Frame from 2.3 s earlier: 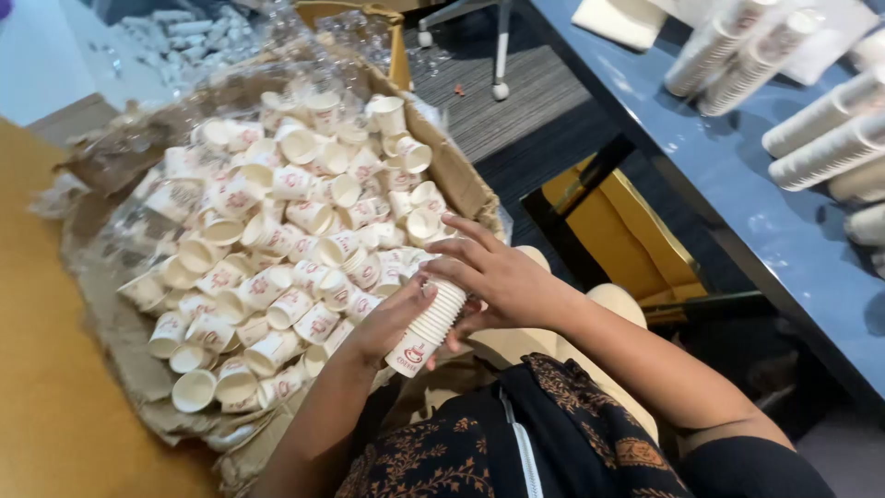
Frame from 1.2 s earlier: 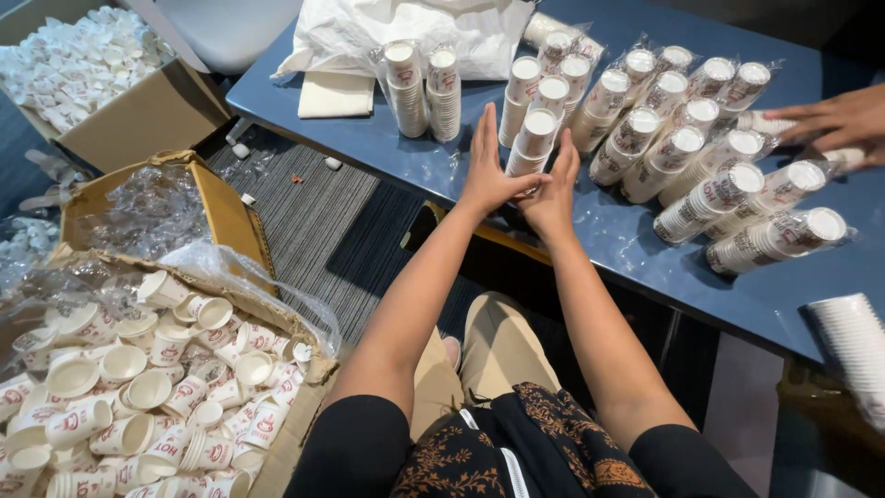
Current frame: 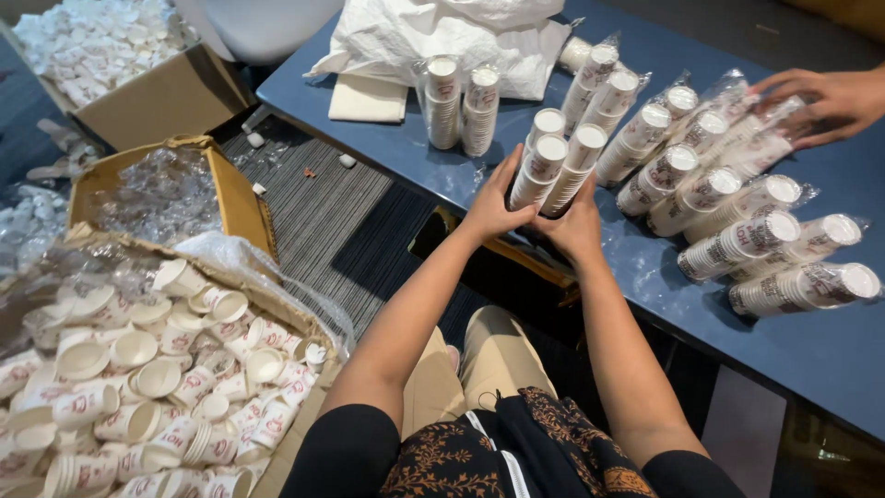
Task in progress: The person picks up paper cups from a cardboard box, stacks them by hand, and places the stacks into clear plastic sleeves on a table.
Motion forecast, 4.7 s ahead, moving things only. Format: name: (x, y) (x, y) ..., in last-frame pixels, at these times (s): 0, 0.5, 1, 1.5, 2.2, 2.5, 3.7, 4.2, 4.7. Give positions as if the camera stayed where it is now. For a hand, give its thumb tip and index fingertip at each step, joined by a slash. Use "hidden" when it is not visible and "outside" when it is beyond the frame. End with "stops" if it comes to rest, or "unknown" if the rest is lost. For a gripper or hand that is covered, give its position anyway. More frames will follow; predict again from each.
stack of white paper cups: (536, 173) (551, 197) stops
stack of white paper cups: (573, 170) (594, 173) hidden hidden hidden hidden hidden hidden hidden
white paper cup with red print: hidden hidden hidden hidden hidden (175, 469) outside hidden hidden
white paper cup with red print: hidden hidden hidden hidden hidden hidden hidden (248, 440) outside
left hand: (535, 207)/(517, 139) (431, 343)/(402, 265) outside outside outside outside outside outside outside
right hand: (526, 212)/(584, 159) (561, 237)/(626, 198) (251, 468)/(233, 465) (205, 438)/(206, 421) outside (209, 472)/(165, 464) outside (273, 447)/(287, 396) outside

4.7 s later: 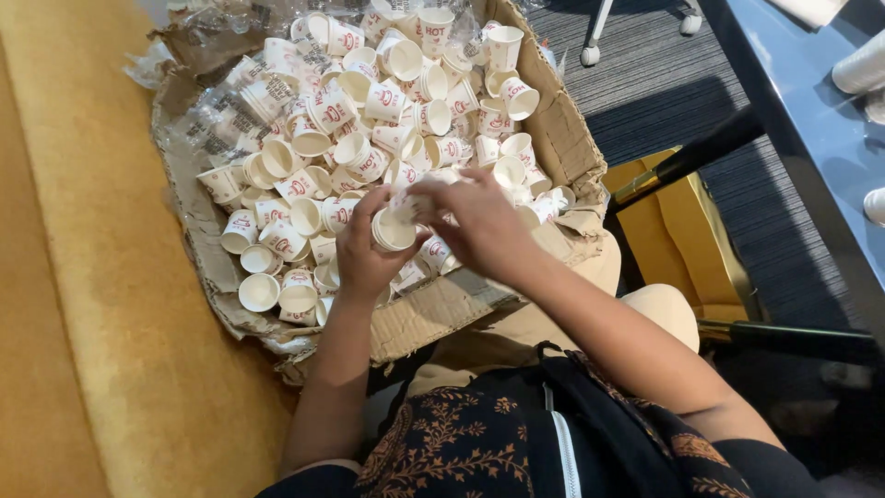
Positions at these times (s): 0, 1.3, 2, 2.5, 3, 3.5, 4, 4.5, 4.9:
stack of nested paper cups with red print: (393, 230) (397, 232) (397, 228) (398, 229) (395, 225) (410, 226) stops
white paper cup with red print: hidden hidden (507, 192) (465, 184) hidden hidden hidden hidden hidden
left hand: (428, 236)/(383, 189) (428, 236)/(397, 201) (428, 236)/(396, 197) (431, 238)/(394, 191) (428, 233)/(394, 197) (439, 235)/(405, 186) (438, 233)/(406, 195) stops
right hand: (428, 220)/(414, 188) (477, 203)/(482, 170) (514, 180)/(516, 168) (490, 170)/(488, 160) (479, 211)/(469, 191) (423, 223)/(439, 206) (479, 228)/(502, 224) (496, 193)/(503, 186) (509, 203)/(503, 199)

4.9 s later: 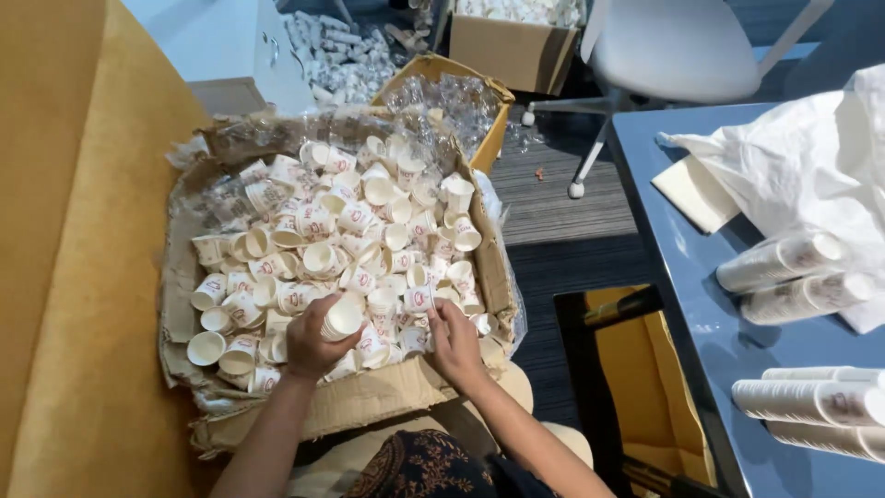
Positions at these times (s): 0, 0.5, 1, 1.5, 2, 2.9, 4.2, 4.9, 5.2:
stack of nested paper cups with red print: (342, 318) (348, 323) (338, 326) (310, 302) (333, 305) (334, 314) (336, 310) (345, 306) (327, 310)
white paper cup with red print: (419, 299) (365, 311) hidden hidden hidden hidden hidden hidden hidden
left hand: (365, 325)/(338, 295) (371, 334)/(349, 292) (366, 340)/(345, 294) (332, 308)/(303, 272) (356, 323)/(332, 275) (358, 329)/(336, 286) (356, 324)/(337, 282) (358, 327)/(343, 278) (355, 329)/(340, 275)
right hand: (431, 312)/(429, 307) (383, 324)/(382, 318) (344, 347)/(349, 322) (389, 308)/(387, 295) (356, 306)/(367, 298) (398, 316)/(413, 305) (389, 312)/(421, 294) (383, 307)/(390, 291) (316, 350)/(328, 291)

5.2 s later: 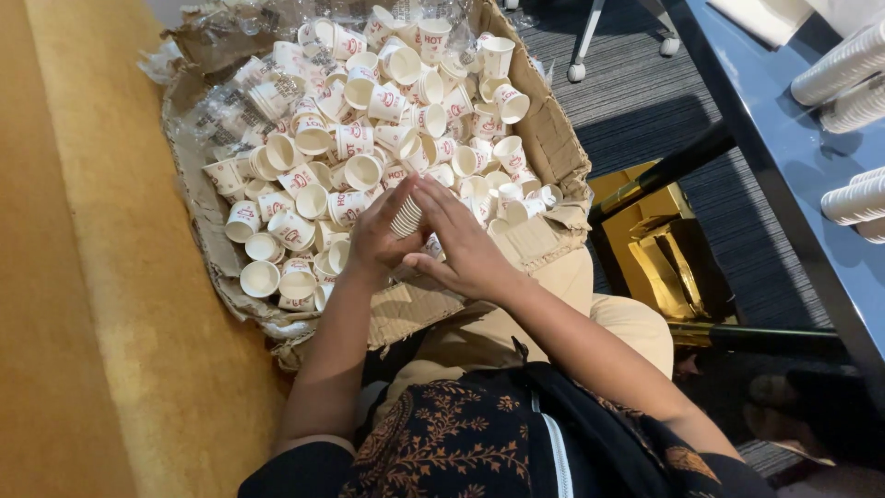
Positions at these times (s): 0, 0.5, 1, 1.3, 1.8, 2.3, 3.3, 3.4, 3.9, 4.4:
stack of nested paper cups with red print: (408, 214) (411, 205) (417, 214) (417, 214) (418, 206) (420, 201) (417, 210) (418, 208) (422, 206) (413, 209)
white paper cup with red print: hidden hidden hidden hidden (466, 183) (478, 184) (436, 179) (437, 180) hidden hidden
white paper cup with red print: hidden hidden hidden hidden hidden hidden hidden hidden (470, 185) (433, 185)
right hand: (408, 257)/(413, 188) (466, 220)/(466, 199) (440, 202)/(435, 183) (438, 201)/(443, 165) (479, 181)/(492, 156) (480, 180)/(485, 173) (445, 181)/(456, 193) (446, 179)/(448, 194) (467, 187)/(476, 163) (442, 176)/(439, 163)

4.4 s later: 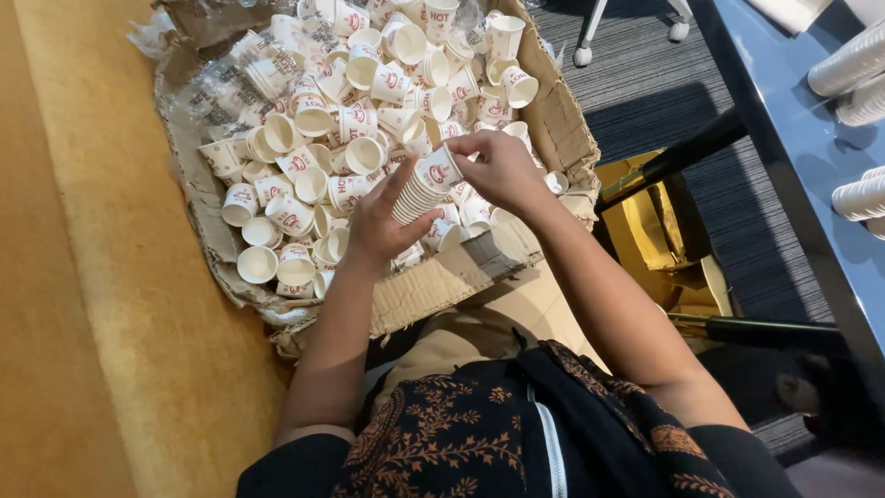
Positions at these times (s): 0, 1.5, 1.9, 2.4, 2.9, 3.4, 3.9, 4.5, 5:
stack of nested paper cups with red print: (418, 195) (406, 185) (411, 184) (395, 171) (401, 176) (410, 179) (408, 183) (406, 182) (401, 178)
white paper cup with red print: hidden (478, 157) (424, 159) hidden hidden hidden hidden hidden hidden
white paper cup with red print: hidden hidden hidden hidden (475, 151) (444, 137) hidden hidden hidden
left hand: (438, 215)/(416, 154) (423, 205)/(394, 149) (426, 208)/(397, 152) (411, 195)/(372, 143) (414, 200)/(379, 147) (423, 202)/(391, 150) (425, 209)/(395, 154) (416, 204)/(387, 150) (414, 204)/(383, 151)
right hand: (448, 162)/(445, 148) (487, 184)/(494, 173) (424, 182)/(424, 178) (437, 209)/(440, 203) (475, 163)/(491, 155) (455, 133)/(467, 116) (422, 185)/(416, 156) (446, 141)/(451, 129) (442, 193)/(442, 181)

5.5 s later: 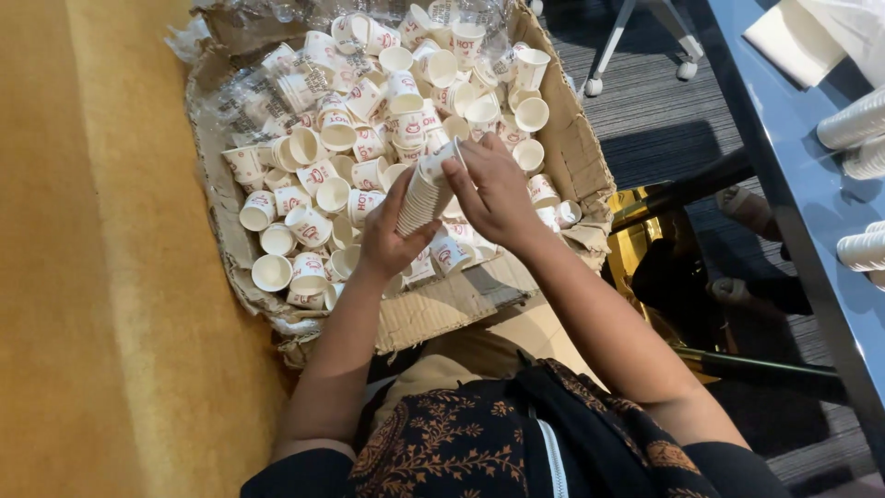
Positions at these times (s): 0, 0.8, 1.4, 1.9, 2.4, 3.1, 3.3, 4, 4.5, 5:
stack of white paper cups: (861, 250) (861, 250) (861, 250) (861, 250) (861, 250) outside outside outside hidden hidden
stack of nested paper cups with red print: (423, 198) (430, 192) (440, 195) (555, 208) outside outside outside outside hidden hidden
white paper cup with red print: hidden hidden hidden hidden hidden hidden hidden hidden (444, 232) (468, 237)
left hand: (438, 218)/(411, 163) (437, 220)/(411, 165) (443, 225)/(425, 168) (554, 211)/(542, 128) outside (855, 225)/(833, 143) (824, 232)/(829, 160) (377, 229)/(340, 165) (368, 209)/(334, 178) (371, 214)/(324, 172)
right hand: (447, 161)/(445, 165) (492, 145)/(483, 126) (458, 164)/(449, 130) (556, 227)/(590, 172) (876, 272)/outside (867, 262)/outside (866, 260)/outside (824, 321)/outside (438, 244)/(443, 212) (472, 237)/(476, 205)

